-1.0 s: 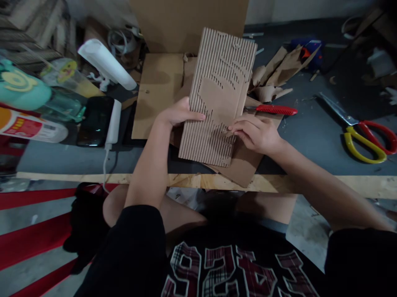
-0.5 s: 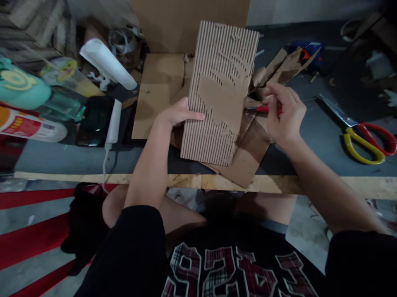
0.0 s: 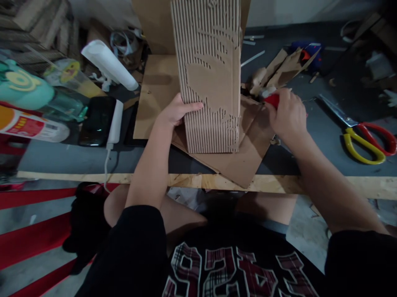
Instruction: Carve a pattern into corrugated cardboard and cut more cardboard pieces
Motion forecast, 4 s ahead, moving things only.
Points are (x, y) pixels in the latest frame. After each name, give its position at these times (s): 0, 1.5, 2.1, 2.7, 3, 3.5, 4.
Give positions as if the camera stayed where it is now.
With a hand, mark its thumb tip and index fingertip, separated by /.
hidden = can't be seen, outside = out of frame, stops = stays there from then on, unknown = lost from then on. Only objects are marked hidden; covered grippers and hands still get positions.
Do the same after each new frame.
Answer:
patterned corrugated cardboard panel: (209, 76) (199, 74) (199, 73) (197, 72) (198, 71) (205, 81) (217, 89)
red utility knife: (273, 101) (261, 114) (259, 115) (264, 111) (278, 110) (265, 113) (279, 116)
left hand: (204, 107)/(200, 94) (200, 100)/(196, 88) (200, 100)/(196, 89) (199, 99)/(196, 86) (199, 100)/(195, 89) (202, 104)/(198, 93) (209, 114)/(205, 100)
right hand: (268, 103)/(270, 94) (251, 115)/(253, 104) (248, 114)/(248, 112) (250, 111)/(256, 98) (251, 111)/(255, 98) (251, 113)/(251, 101) (242, 123)/(234, 124)

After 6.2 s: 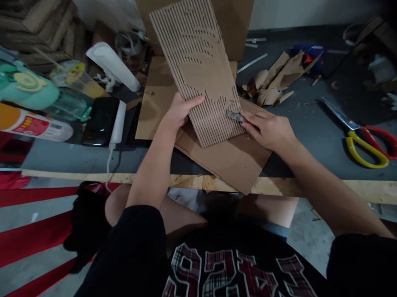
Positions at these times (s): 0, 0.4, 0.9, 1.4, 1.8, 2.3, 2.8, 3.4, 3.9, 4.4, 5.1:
patterned corrugated cardboard panel: (202, 76) (198, 74) (197, 71) (205, 78) (215, 86) (220, 90) (219, 91) (218, 92) (216, 86) (214, 84) (210, 81)
red utility knife: (249, 124) (248, 120) (250, 117) (269, 110) (281, 110) (281, 110) (281, 110) (281, 110) (271, 108) (265, 115) (267, 115)
left hand: (205, 99)/(201, 88) (203, 98)/(201, 84) (203, 98)/(201, 84) (205, 101)/(201, 90) (213, 108)/(209, 96) (217, 110)/(214, 98) (216, 109)/(213, 98) (216, 109)/(213, 96) (213, 108)/(211, 95) (212, 105)/(208, 95) (210, 104)/(206, 93)
right hand: (244, 124)/(240, 112) (242, 121)/(244, 103) (240, 120)/(248, 96) (259, 108)/(263, 102) (238, 123)/(237, 111) (232, 128)/(232, 123) (239, 121)/(237, 123) (247, 117)/(240, 117) (260, 112)/(267, 106) (256, 117)/(257, 108) (257, 116)/(259, 110)

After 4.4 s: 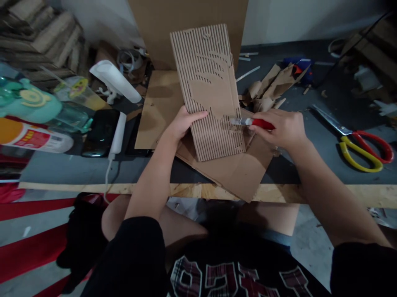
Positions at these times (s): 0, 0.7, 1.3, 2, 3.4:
patterned corrugated cardboard panel: (210, 95) (207, 92) (200, 85) (206, 94) (209, 95)
red utility knife: (259, 124) (262, 123) (252, 120) (263, 122) (265, 119)
left hand: (209, 115)/(205, 105) (207, 113)/(203, 103) (206, 113)/(200, 94) (204, 115)/(200, 102) (206, 117)/(203, 104)
right hand: (251, 125)/(252, 117) (253, 124)/(254, 118) (244, 122)/(254, 118) (252, 117)/(256, 115) (258, 118)/(263, 118)

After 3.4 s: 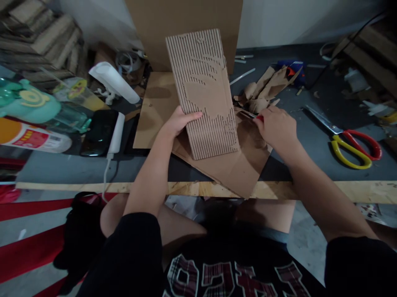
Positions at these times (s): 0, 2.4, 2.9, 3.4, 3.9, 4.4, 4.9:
patterned corrugated cardboard panel: (205, 96) (203, 92) (202, 92) (199, 92) (196, 87) (199, 91) (202, 96)
red utility knife: (260, 119) (261, 125) (261, 125) (261, 125) (271, 101) (232, 121) (229, 124)
left hand: (203, 117)/(200, 104) (198, 111)/(196, 103) (198, 111)/(196, 104) (196, 109)/(195, 101) (195, 108)/(194, 100) (198, 111)/(194, 102) (201, 113)/(197, 104)

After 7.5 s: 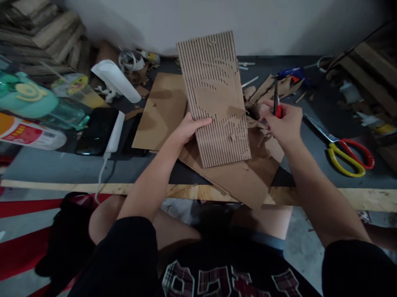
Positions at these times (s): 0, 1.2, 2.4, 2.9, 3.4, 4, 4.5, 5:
patterned corrugated cardboard panel: (215, 101) (208, 111) (216, 109) (206, 108) (208, 109) (206, 104) (208, 109) (213, 130)
red utility knife: (277, 107) (257, 128) (260, 119) (253, 125) (255, 128) (259, 126) (255, 125) (243, 149)
left hand: (213, 121)/(207, 112) (202, 116)/(195, 99) (212, 115)/(197, 96) (200, 110)/(188, 92) (201, 111)/(189, 94) (198, 109)/(188, 92) (201, 113)/(193, 94) (208, 127)/(209, 108)
right hand: (260, 104)/(261, 106) (245, 129)/(253, 129) (251, 115)/(258, 116) (243, 124)/(251, 127) (244, 125)/(253, 128) (244, 123)/(250, 115) (243, 125)/(247, 120) (238, 142)/(229, 145)

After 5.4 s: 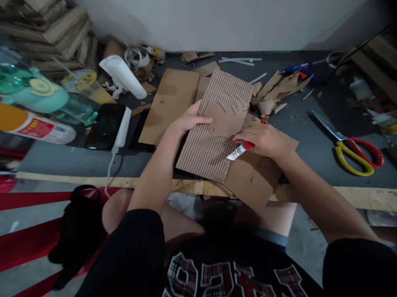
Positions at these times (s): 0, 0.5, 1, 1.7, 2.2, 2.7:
patterned corrugated cardboard panel: (217, 126) (218, 132) (214, 117) (214, 110) stops
red utility knife: (247, 145) (246, 150) (253, 123) (250, 131) stops
left hand: (213, 122)/(213, 105) (214, 126)/(216, 97) (207, 112)/(203, 89) (204, 104)/(199, 82) (208, 110)/(203, 87) (208, 109)/(202, 87)
right hand: (238, 140)/(235, 141) (240, 141)/(236, 145) (244, 126)/(252, 103) unknown

